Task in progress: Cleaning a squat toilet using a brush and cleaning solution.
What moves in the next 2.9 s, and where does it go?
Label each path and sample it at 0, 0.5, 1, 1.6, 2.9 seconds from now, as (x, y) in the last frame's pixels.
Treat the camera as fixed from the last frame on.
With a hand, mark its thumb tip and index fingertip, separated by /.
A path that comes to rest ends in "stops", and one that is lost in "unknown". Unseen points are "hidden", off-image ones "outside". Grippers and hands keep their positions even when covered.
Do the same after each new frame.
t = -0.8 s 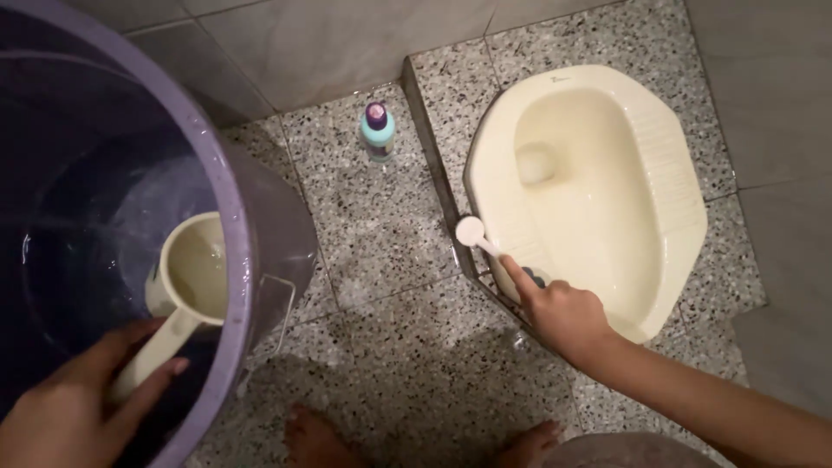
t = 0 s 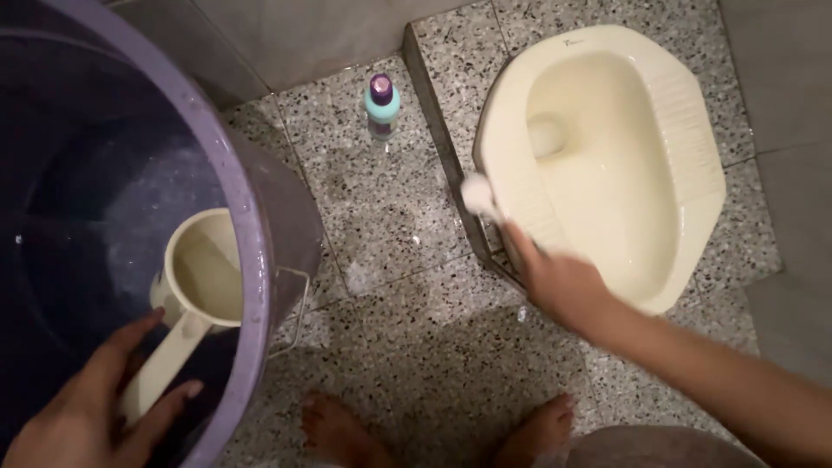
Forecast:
cream plastic water dipper: (202, 279) (188, 265) (193, 264) (187, 283) (206, 276)
white round-headed toilet brush: (497, 218) (493, 225) (494, 229) (492, 235) (486, 56)
left hand: (184, 392)/(146, 317) (185, 379)/(149, 310) (186, 368)/(162, 306) (165, 372)/(144, 332) (405, 310)/(406, 255)
right hand: (529, 254)/(511, 213) (525, 255)/(510, 215) (524, 263)/(507, 221) (524, 260)/(504, 227) (476, 85)/(498, 55)

